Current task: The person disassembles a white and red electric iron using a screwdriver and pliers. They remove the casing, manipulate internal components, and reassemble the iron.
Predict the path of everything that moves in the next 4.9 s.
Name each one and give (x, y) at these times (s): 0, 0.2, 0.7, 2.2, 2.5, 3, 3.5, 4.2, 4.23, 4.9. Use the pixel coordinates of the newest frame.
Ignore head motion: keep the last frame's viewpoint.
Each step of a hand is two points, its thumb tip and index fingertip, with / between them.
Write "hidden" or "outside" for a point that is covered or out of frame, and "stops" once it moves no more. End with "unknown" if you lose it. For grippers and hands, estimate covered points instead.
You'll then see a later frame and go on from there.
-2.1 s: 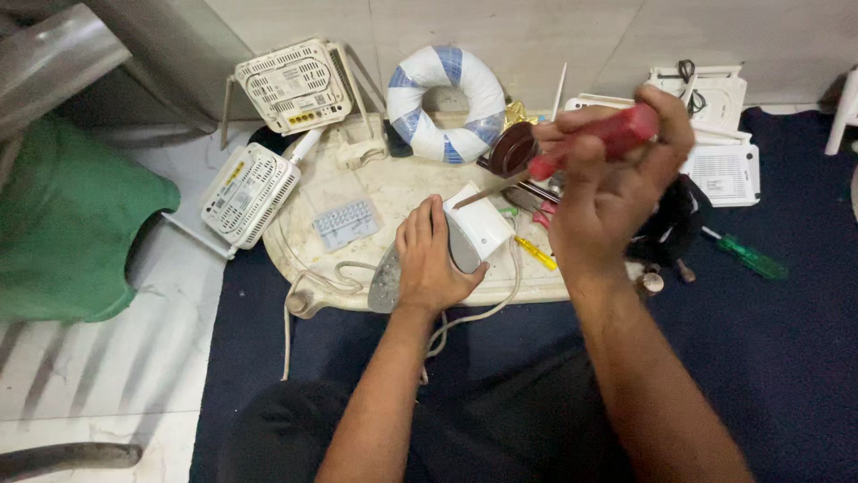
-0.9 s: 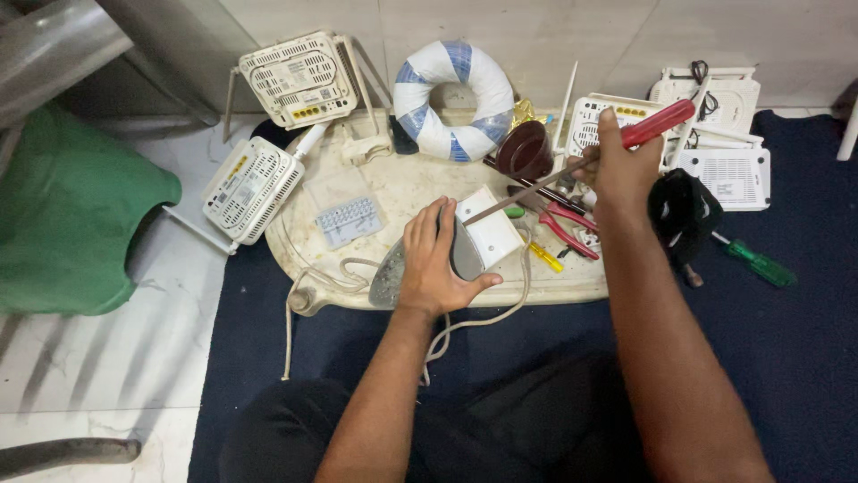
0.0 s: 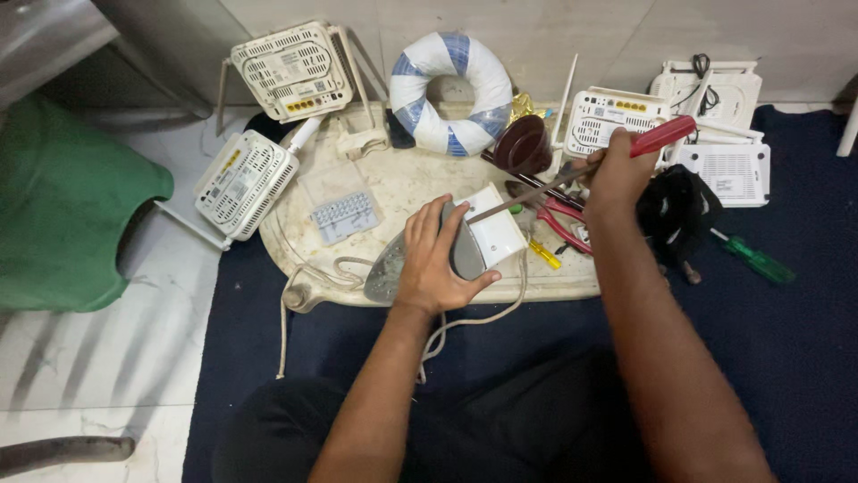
white and red electric iron: (446, 250) (447, 248) (447, 249) (466, 248) (465, 240) (469, 230) (482, 227) (474, 227) stops
long red-handled screwdriver: (590, 164) (600, 153) (563, 161) (678, 185) (670, 185) (660, 195) (594, 210) (556, 211) (558, 213) (604, 207)
left hand: (498, 277)/(465, 204) (498, 274)/(460, 200) (497, 274)/(458, 198) (509, 281)/(493, 224) (498, 276)/(481, 207) (453, 273)/(428, 205) (460, 274)/(452, 224) (456, 277)/(437, 242) (458, 276)/(438, 242) (466, 246)/(426, 234)
right hand: (619, 134)/(625, 135) (629, 115)/(636, 116) (538, 136)/(593, 109) (728, 146)/(728, 141) (704, 145)/(707, 143) (685, 154)/(693, 152) (600, 182)/(629, 175) (543, 186)/(593, 177) (546, 186)/(594, 177) (602, 176)/(657, 172)

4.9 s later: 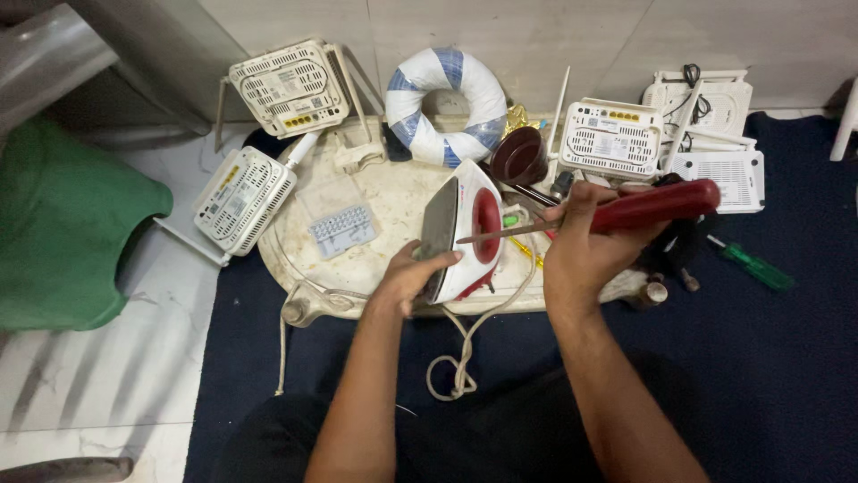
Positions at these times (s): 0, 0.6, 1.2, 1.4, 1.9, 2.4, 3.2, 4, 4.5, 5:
white and red electric iron: (463, 233) (454, 237) (453, 238) (454, 238) (454, 239) (456, 236) (437, 232) (443, 233) (450, 241) (428, 249)
long red-handled screwdriver: (587, 216) (602, 232) (543, 211) (534, 272) (585, 254) (604, 256) (485, 301) (487, 289) (514, 275) (496, 289)
left hand: (458, 255)/(420, 243) (466, 288)/(418, 235) (467, 289)/(413, 242) (469, 287)/(410, 239) (465, 286)/(421, 243) (438, 251)/(430, 251) (400, 260)/(430, 263) (463, 270)/(432, 238) (434, 250)/(417, 243) (411, 244)/(403, 261)
right hand: (583, 185)/(638, 181) (603, 186)/(649, 188) (506, 183)/(541, 192) (504, 240)/(534, 252) (622, 215)/(605, 225) (669, 234)/(633, 244) (457, 257)/(456, 259) (471, 236)/(461, 240) (485, 231)/(488, 217) (467, 245)/(468, 239)

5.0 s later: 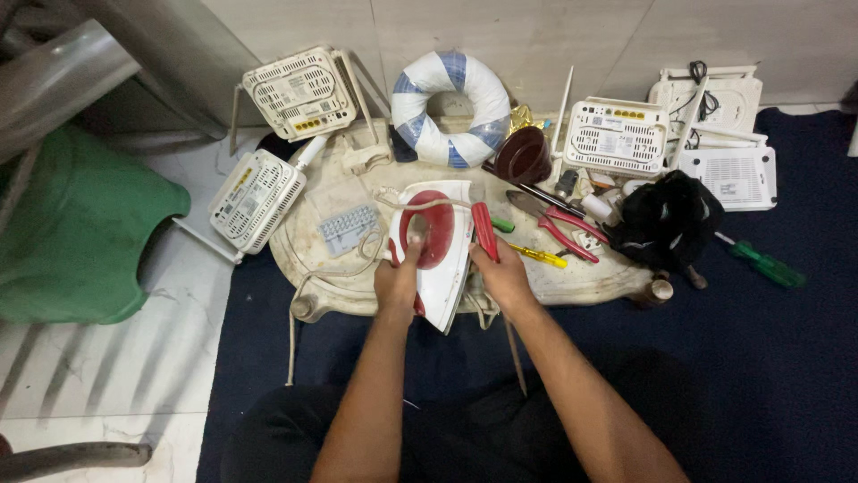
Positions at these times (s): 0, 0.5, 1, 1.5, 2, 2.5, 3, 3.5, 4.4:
white and red electric iron: (433, 250) (432, 250) (432, 258) (441, 247) (446, 249) (439, 249) (442, 268) (444, 256) (454, 252)
long red-handled screwdriver: (500, 288) (507, 287) (505, 285) (507, 288) (507, 277) (510, 267) (621, 96) (493, 141) (575, 208)
left hand: (416, 244)/(409, 261) (409, 248)/(404, 255) (415, 260)/(393, 276) (459, 282)/(425, 242) (451, 269)/(418, 242) (434, 255)/(408, 239) (428, 280)/(417, 244) (424, 264)/(425, 246) (446, 262)/(433, 241)
right hand: (471, 245)/(472, 239) (473, 247)/(485, 225) (473, 250)/(477, 246) (468, 264)/(486, 243) (481, 259)/(486, 263) (467, 263)/(480, 260) (603, 64)/(606, 66) (470, 139)/(472, 129) (559, 211)/(553, 210)

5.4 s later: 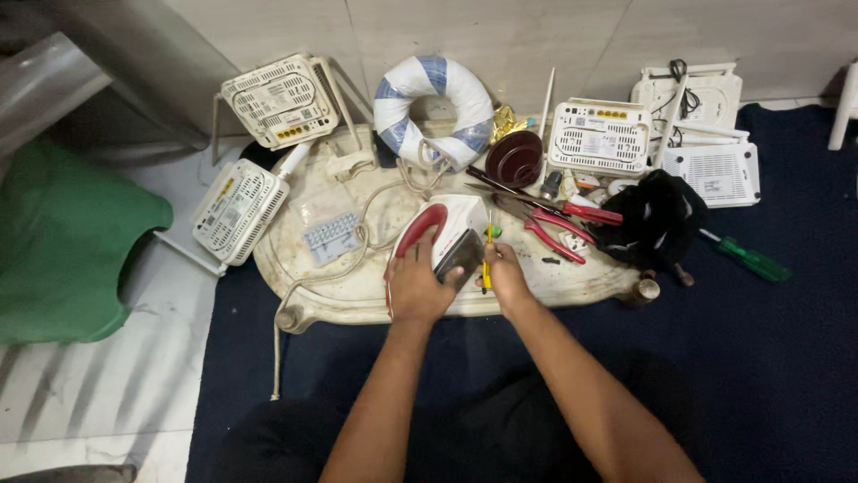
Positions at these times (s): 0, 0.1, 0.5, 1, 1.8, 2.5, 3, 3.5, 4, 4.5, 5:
white and red electric iron: (438, 248) (443, 248) (461, 243) (441, 289) (449, 294) stops
small yellow screwdriver: (488, 259) (490, 258) (503, 202) (469, 230) (485, 234) (451, 256) (449, 258) (448, 261) (449, 258) (447, 261) (437, 270)
left hand: (460, 274)/(430, 225) (459, 269)/(425, 228) (454, 257)/(427, 220) (394, 235)/(408, 228) (454, 268)/(406, 216) (461, 273)/(406, 217) (457, 268)/(406, 218) (460, 271)/(409, 219) (460, 272)/(409, 220) (459, 272)/(410, 219) (453, 270)/(408, 221)
right hand: (491, 244)/(483, 249) (494, 241)/(486, 245) (503, 216)/(498, 212) (470, 238)/(473, 233) (483, 237)/(491, 223) (461, 250)/(469, 227) (452, 258)/(472, 230) (457, 259)/(469, 235) (461, 255)/(478, 231) (455, 260)/(469, 236) (448, 270)/(444, 256)

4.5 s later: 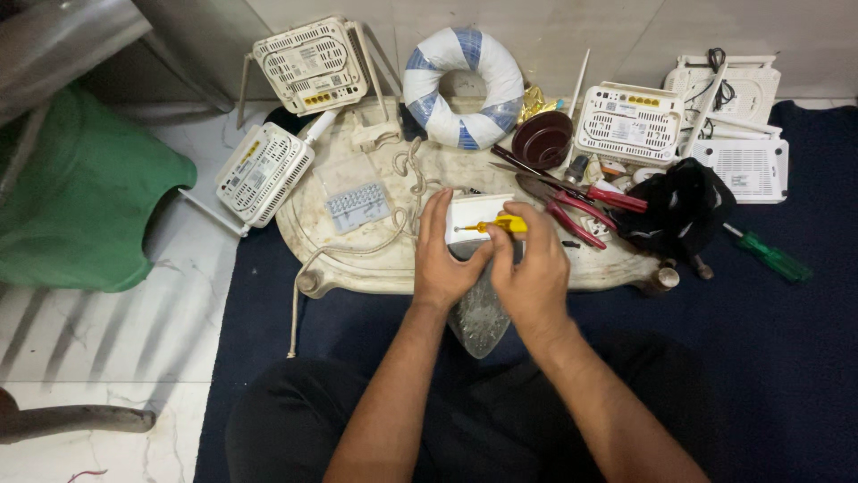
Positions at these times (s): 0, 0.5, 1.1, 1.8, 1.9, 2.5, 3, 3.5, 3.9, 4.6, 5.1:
small yellow screwdriver: (496, 224) (487, 232) (498, 222) (488, 215) (487, 221) (473, 229) (483, 226) (475, 227) (483, 231) (483, 230) (493, 233)
right hand: (495, 229)/(511, 206) (487, 239)/(486, 224) (525, 187)/(505, 209) (485, 199)/(514, 201) (483, 212)/(511, 214) (494, 247)/(490, 236) (479, 228)/(508, 231) (498, 247)/(502, 242) (492, 242)/(505, 237) (506, 245)/(511, 239) (505, 252)/(516, 250)

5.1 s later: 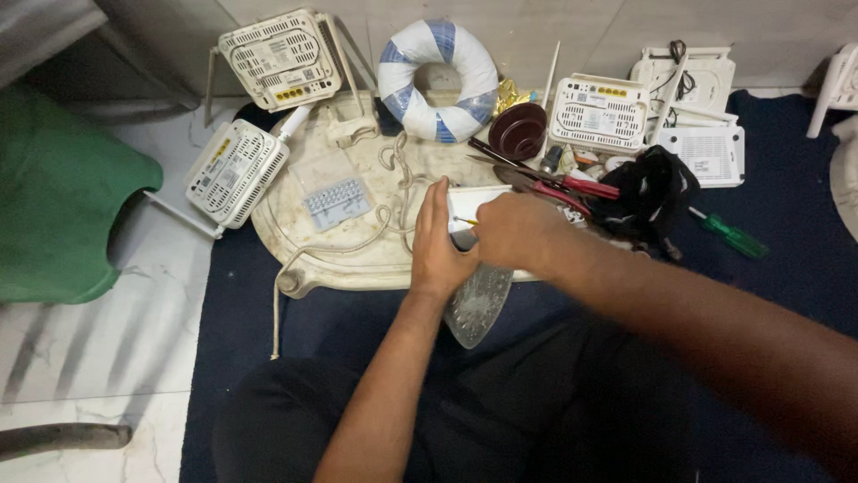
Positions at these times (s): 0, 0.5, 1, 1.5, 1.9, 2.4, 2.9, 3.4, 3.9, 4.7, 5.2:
left hand: (482, 238)/(440, 176) (483, 237)/(433, 175) (483, 238)/(436, 178) (476, 232)/(431, 176) (485, 236)/(437, 177) (485, 232)/(437, 179) (481, 220)/(440, 176) (479, 226)/(436, 178) (489, 236)/(434, 177) (483, 234)/(435, 175) (487, 228)/(426, 175)
right hand: (488, 241)/(498, 238) (492, 240)/(486, 222) (488, 233)/(501, 225) (481, 237)/(489, 229) (486, 243)/(493, 234) (475, 229)/(501, 226) (485, 232)/(496, 228) (492, 239)/(496, 230) (485, 228)/(493, 237) (479, 228)/(492, 218) (480, 174)/(479, 186)

